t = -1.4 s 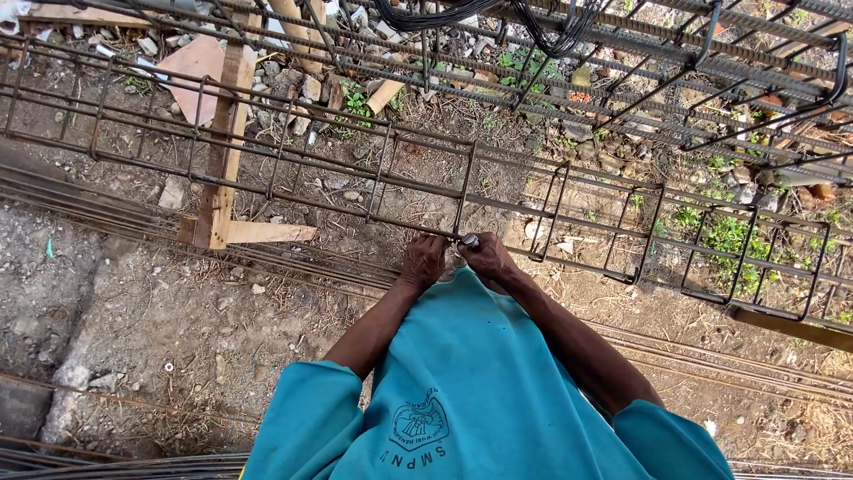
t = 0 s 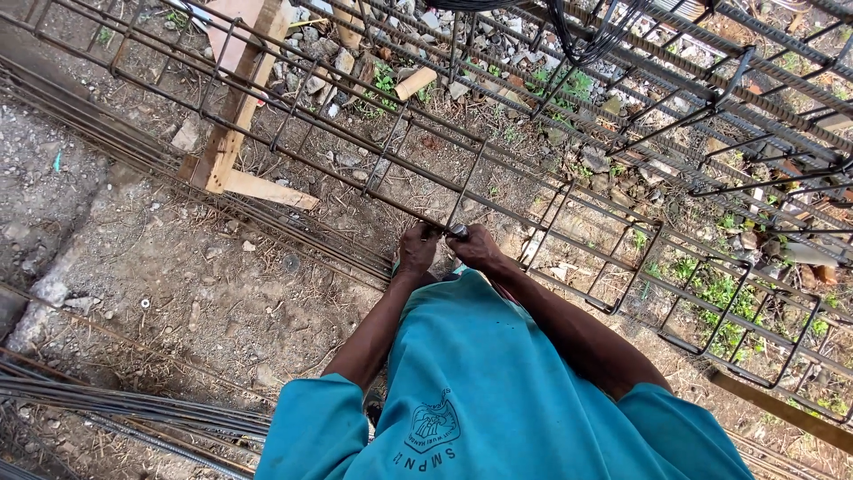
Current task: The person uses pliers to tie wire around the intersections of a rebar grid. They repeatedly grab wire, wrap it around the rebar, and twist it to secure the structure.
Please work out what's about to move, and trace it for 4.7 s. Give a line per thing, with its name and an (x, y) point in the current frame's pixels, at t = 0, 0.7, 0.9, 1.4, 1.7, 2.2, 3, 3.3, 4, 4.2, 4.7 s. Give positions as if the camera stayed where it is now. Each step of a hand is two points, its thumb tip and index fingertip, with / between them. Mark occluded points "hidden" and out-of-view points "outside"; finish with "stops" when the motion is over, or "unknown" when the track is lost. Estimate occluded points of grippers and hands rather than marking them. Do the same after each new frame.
red-handled pliers: (469, 243) (474, 246) (474, 246) (472, 249) (473, 248) (477, 254) (480, 216) (484, 242) (504, 262) (499, 266) (507, 259)
left hand: (437, 228)/(436, 229) (439, 215)/(437, 219) (440, 216)/(438, 219) (437, 216)/(433, 218) (444, 215)/(439, 214) (449, 220)/(451, 225) (445, 225)/(447, 231) (449, 233)/(451, 230) (439, 236)/(443, 235) (442, 252)/(448, 233) (456, 263)/(457, 252)
right hand: (450, 242)/(449, 243) (452, 243)/(452, 243) (450, 245)/(451, 247) (449, 244)/(451, 248) (451, 244)/(454, 249) (449, 243)/(452, 249) (458, 213)/(461, 210) (463, 242)/(469, 235) (478, 206)/(489, 219) (477, 259)/(483, 259) (489, 259)/(479, 239)

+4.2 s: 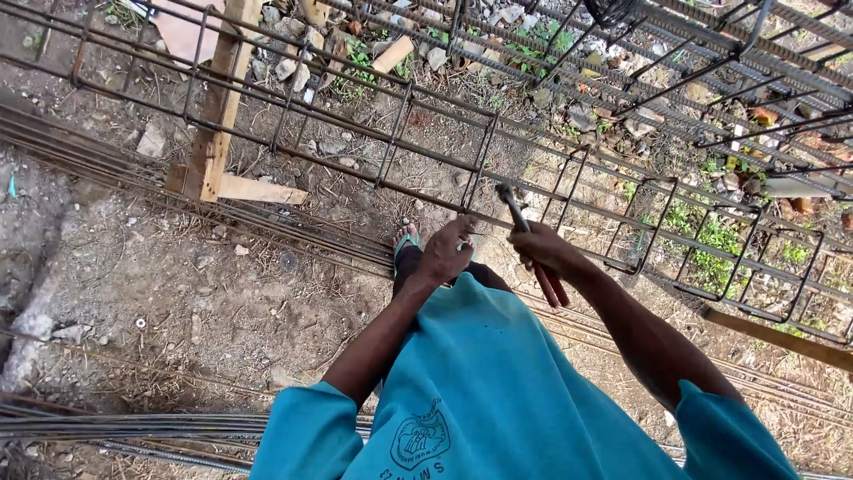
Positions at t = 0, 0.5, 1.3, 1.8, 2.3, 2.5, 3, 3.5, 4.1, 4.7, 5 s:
red-handled pliers: (532, 244) (536, 236) (523, 253) (526, 242) (532, 238) (531, 240) (531, 235) (532, 233) (542, 215) (542, 239) (544, 261)
thin dark tie wire: (469, 220) (470, 222) (473, 213) (472, 211) (474, 214) (473, 215) (471, 213) (471, 215) (479, 211) (511, 222) (532, 230)
left hand: (471, 237)/(474, 216) (483, 246)/(483, 235) (498, 243)/(512, 213) (506, 241)/(512, 220) (521, 242)/(543, 209) (521, 226)/(539, 214) (519, 234)/(543, 204) (522, 248)/(544, 214) (544, 220)/(539, 200) (552, 262)/(535, 229) (527, 257)/(518, 253)
right hand: (509, 240)/(513, 239) (520, 239)/(503, 219) (510, 225)/(514, 246) (524, 278)/(521, 222) (538, 257)/(552, 275) (531, 241)/(549, 257) (549, 258)/(564, 260) (542, 278)/(552, 222) (562, 231)/(572, 209) (579, 253)/(579, 235) (567, 284)/(565, 263)

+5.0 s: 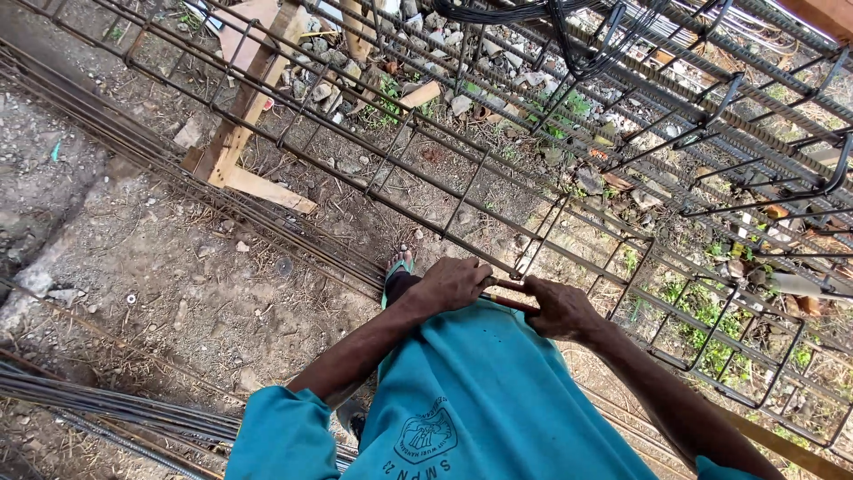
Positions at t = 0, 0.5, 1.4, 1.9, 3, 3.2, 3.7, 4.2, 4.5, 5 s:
red-handled pliers: (507, 291) (553, 311) (649, 219) (535, 252) (522, 210) (500, 203) (490, 207) (499, 210) (497, 213) (492, 213)
thin dark tie wire: (497, 257) (531, 274) (523, 279) (502, 249) (445, 213) (443, 210) (448, 202) (448, 199) (455, 203) (453, 196)
left hand: (488, 282)/(483, 279) (538, 272)/(532, 264) (531, 274)/(514, 281) (513, 244)/(504, 245) (436, 207)/(440, 209) (434, 207)/(430, 203) (437, 204)/(425, 194) (450, 191)/(448, 193) (456, 197)/(455, 198) (449, 185)/(452, 189)
right hand: (526, 318)/(529, 299) (533, 299)/(529, 319) (619, 222)/(608, 227) (514, 251)/(513, 258) (506, 213)/(504, 213) (488, 203)/(484, 204) (472, 197)/(469, 201) (479, 197)/(481, 202) (479, 199)/(476, 206) (470, 199)/(467, 201)

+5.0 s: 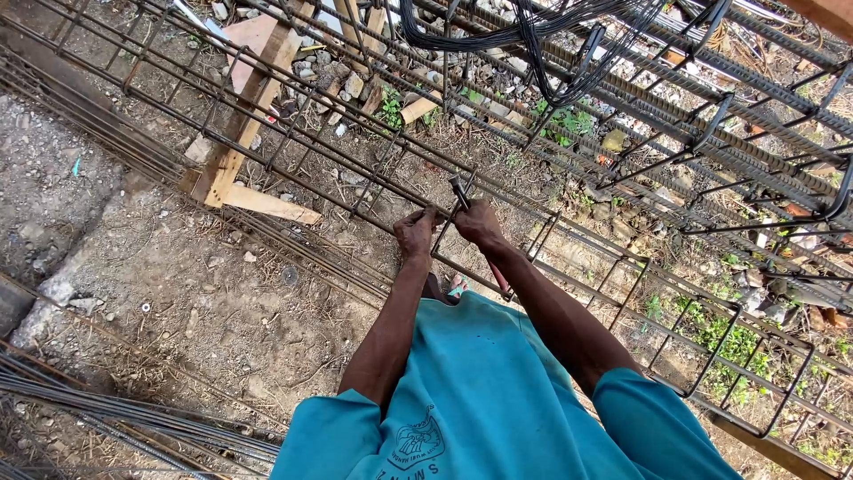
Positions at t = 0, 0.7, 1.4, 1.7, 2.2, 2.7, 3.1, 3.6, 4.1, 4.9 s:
left hand: (433, 207)/(436, 210) (454, 223)/(451, 224) (457, 237)/(439, 229) (451, 227)/(442, 225) (447, 230)/(439, 231) (456, 227)/(454, 226) (437, 210)/(445, 214) (436, 205)/(440, 211) (441, 206)/(437, 210) (443, 217)/(437, 212)

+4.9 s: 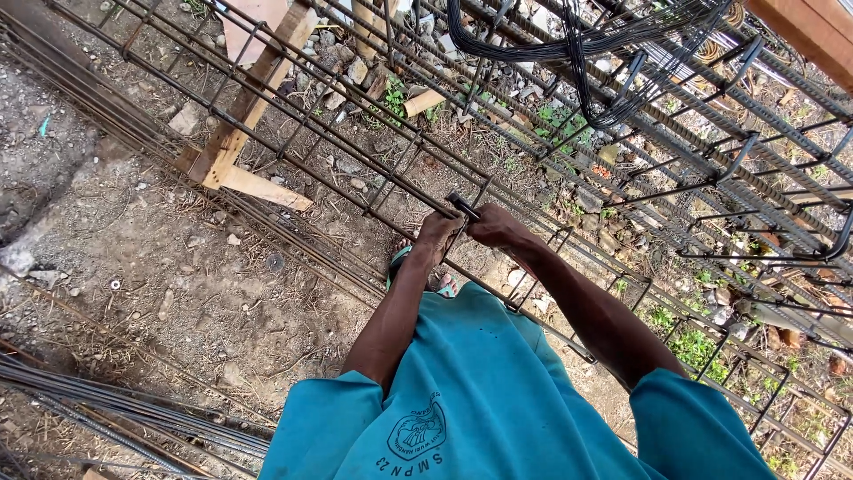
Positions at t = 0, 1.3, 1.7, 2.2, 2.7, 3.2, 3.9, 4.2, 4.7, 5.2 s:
red-handled pliers: (488, 229) (541, 225) (552, 208) (524, 201) (513, 201) (525, 233) (526, 224) (526, 228) (537, 218) (540, 222)
thin dark tie wire: (460, 221) (479, 213) (480, 220) (460, 234) (452, 227) (471, 222) (476, 221) (471, 225) (475, 221) (477, 218)
left hand: (457, 220)/(450, 215) (476, 225)/(478, 219) (476, 232)/(478, 227) (457, 243)/(462, 238) (443, 218)/(452, 226) (487, 238)/(502, 215) (514, 224)/(518, 206) (508, 233)/(516, 205) (531, 224)/(540, 201) (542, 221)/(540, 215)
right hand: (471, 232)/(471, 234) (534, 242)/(518, 201) (556, 217)/(549, 215) (522, 207)/(516, 193) (507, 207)/(501, 194) (505, 248)/(520, 244) (538, 243)/(534, 210) (540, 242)/(549, 247) (549, 233)/(555, 192) (556, 248)/(563, 227)

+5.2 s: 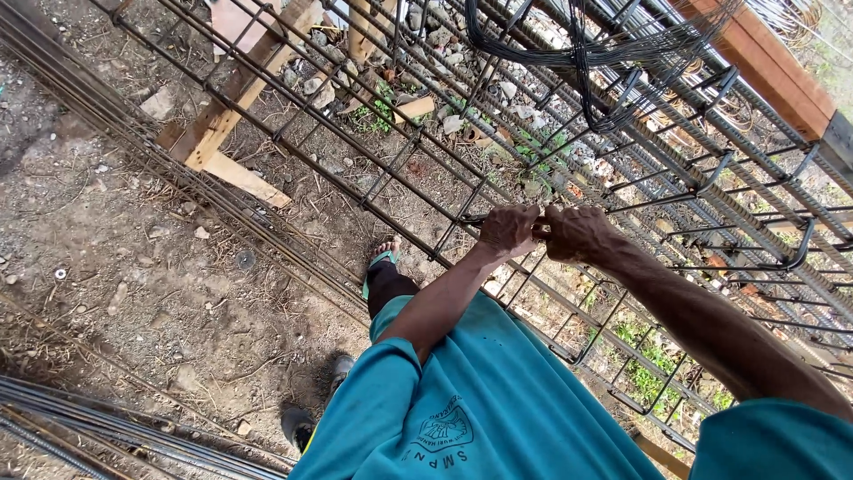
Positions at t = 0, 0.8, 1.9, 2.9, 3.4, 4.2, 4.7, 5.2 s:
red-handled pliers: (533, 225) (529, 301) (576, 359) (605, 332) (587, 345) (539, 297) (499, 245) (509, 251)
thin dark tie wire: (471, 220) hidden (558, 329) (539, 314) (517, 319) (462, 187) (483, 174) (483, 165)
left hand: (533, 226)/(532, 220) (519, 295)/(518, 300) (561, 336)/(551, 332) (534, 321)/(532, 321) (516, 310)/(515, 321) (462, 193)/(462, 193) (488, 172)/(478, 173) (481, 166)/(473, 173)
right hand: (549, 249)/(556, 230) (550, 321)/(538, 309) (555, 348)/(551, 349) (586, 332)/(578, 334) (573, 358)/(565, 350) (518, 269)/(510, 271) (493, 216)/(487, 220) (504, 229)/(498, 234)

